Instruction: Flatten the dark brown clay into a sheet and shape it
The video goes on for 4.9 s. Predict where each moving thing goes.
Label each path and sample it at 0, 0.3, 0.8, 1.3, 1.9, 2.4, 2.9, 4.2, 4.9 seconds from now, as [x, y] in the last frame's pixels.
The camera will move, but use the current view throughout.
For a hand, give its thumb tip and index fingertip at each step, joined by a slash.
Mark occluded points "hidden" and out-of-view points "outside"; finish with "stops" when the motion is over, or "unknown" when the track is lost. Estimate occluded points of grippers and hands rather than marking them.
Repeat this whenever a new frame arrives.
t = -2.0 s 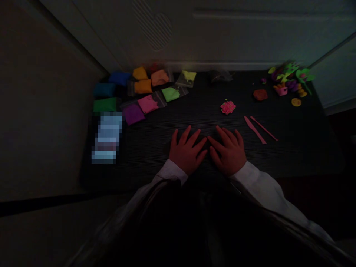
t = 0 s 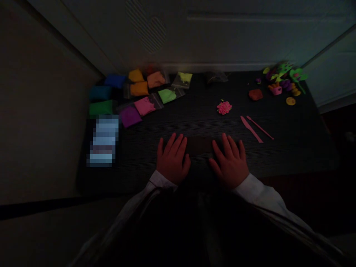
dark brown clay: [200, 145] [190, 146] [186, 146] [183, 147] [181, 147] [180, 148] [177, 150] [173, 152] [172, 152]
left hand: [188, 156]/[188, 139] [170, 158]/[169, 142] [163, 156]/[163, 142] [160, 156]/[161, 143] [161, 155]/[161, 144] [159, 154]/[160, 143] [158, 154]/[158, 143] [158, 156]/[158, 144] [151, 156]/[153, 143]

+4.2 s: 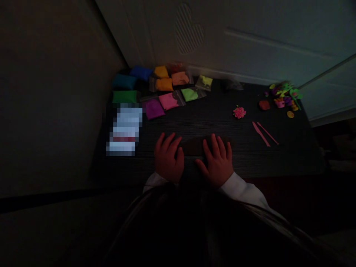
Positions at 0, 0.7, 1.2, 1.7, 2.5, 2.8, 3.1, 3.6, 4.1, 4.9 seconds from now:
dark brown clay: [194, 147] [194, 147] [191, 147] [204, 145] stops
left hand: [180, 149]/[180, 138] [176, 148]/[177, 137] [172, 148]/[173, 136] [165, 148]/[167, 136] stops
right hand: [196, 161]/[204, 141] [191, 163]/[200, 142] [186, 165]/[193, 143] [180, 167]/[189, 144] [178, 167]/[184, 146] [176, 168]/[182, 147] [176, 168]/[182, 146] [176, 168]/[181, 147] [175, 170]/[178, 149] [176, 169]/[183, 146]

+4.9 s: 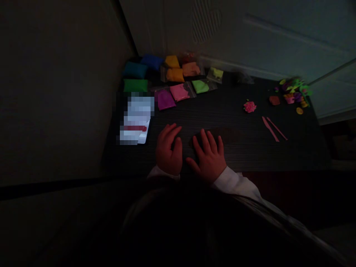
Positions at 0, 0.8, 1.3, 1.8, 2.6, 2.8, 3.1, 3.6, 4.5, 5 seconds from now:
dark brown clay: [215, 136] [209, 137] [241, 133] [240, 134] [214, 138] [214, 138] [214, 140] [210, 140] [223, 135] [225, 134]
left hand: [178, 139]/[181, 128] [190, 141]/[185, 121] [235, 124]/[229, 106] [236, 124]/[227, 108] [213, 125]/[208, 110] [212, 125]/[207, 111] [210, 124]/[207, 111] [188, 111]/[192, 106] [205, 136]/[197, 127] [206, 139]/[204, 131]
right hand: [187, 160]/[193, 138] [200, 155]/[212, 130] [255, 128]/[274, 106] [253, 124]/[265, 107] [215, 121]/[217, 105] [215, 122]/[214, 107] [213, 123]/[215, 108] [209, 122]/[209, 105] [249, 122]/[245, 111] [251, 141]/[248, 132]

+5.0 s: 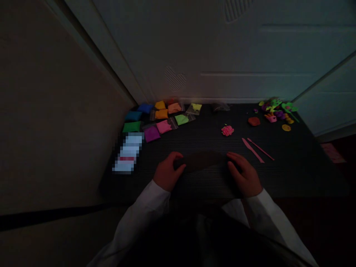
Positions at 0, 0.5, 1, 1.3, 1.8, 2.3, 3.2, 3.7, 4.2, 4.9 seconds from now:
dark brown clay: [202, 159] [200, 150] [206, 131] [203, 128] [196, 137] [193, 147] [198, 142] [206, 136] [208, 138] [207, 139]
left hand: [184, 165]/[183, 158] [178, 157]/[173, 149] [183, 145]/[177, 138] [171, 144]/[163, 132] [142, 149]/[137, 137] [152, 147]/[131, 124] [203, 135]/[203, 130] [205, 137]/[206, 134] stops
right hand: [229, 164]/[226, 155] [218, 155]/[216, 151] [234, 124]/[232, 121] [241, 124]/[237, 119] [258, 150]/[247, 134] [239, 152]/[237, 130] [204, 141]/[201, 128] [211, 135]/[210, 132] [212, 138]/[210, 135] [210, 139]/[208, 138]

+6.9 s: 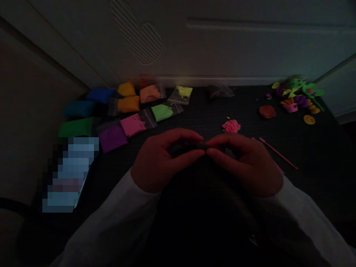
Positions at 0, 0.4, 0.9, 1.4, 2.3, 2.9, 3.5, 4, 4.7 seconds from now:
dark brown clay: [202, 148] [203, 146] [205, 150] [201, 145] [205, 148] [204, 148] [204, 151] [207, 155] [207, 153]
left hand: [201, 153]/[202, 141] [202, 151]/[202, 141] [204, 156]/[203, 149] [200, 154]/[202, 125] [203, 156]/[202, 144] [204, 156]/[201, 143] [206, 159]/[204, 148] [205, 163]/[205, 155] [205, 159]/[203, 150]
right hand: [210, 153]/[205, 147] [208, 153]/[205, 142] [210, 150]/[207, 146] [210, 152]/[207, 140] [212, 157]/[208, 146] [210, 154]/[207, 149] [212, 156]/[208, 154] [212, 154]/[212, 157] [211, 151]/[212, 155]

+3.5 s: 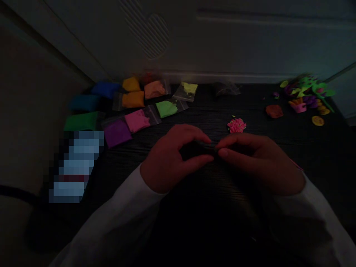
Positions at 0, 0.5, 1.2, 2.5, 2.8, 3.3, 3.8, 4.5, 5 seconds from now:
dark brown clay: [209, 149] [213, 153] [213, 151] [214, 149] [214, 149] [216, 153] [213, 148] [213, 147] [210, 151]
left hand: [212, 158]/[210, 146] [211, 161]/[211, 153] [211, 157]/[209, 148] [206, 156]/[215, 139] [208, 157]/[214, 142] [209, 161]/[214, 142] [209, 152]/[209, 143] [203, 150]/[209, 140] [212, 159]/[209, 145]
right hand: [219, 154]/[214, 152] [219, 152]/[218, 155] [217, 149]/[218, 153] [219, 160]/[215, 143] [221, 161]/[212, 145] [224, 163]/[216, 149] [221, 160]/[217, 148] [223, 158]/[221, 143] [221, 159]/[220, 147]

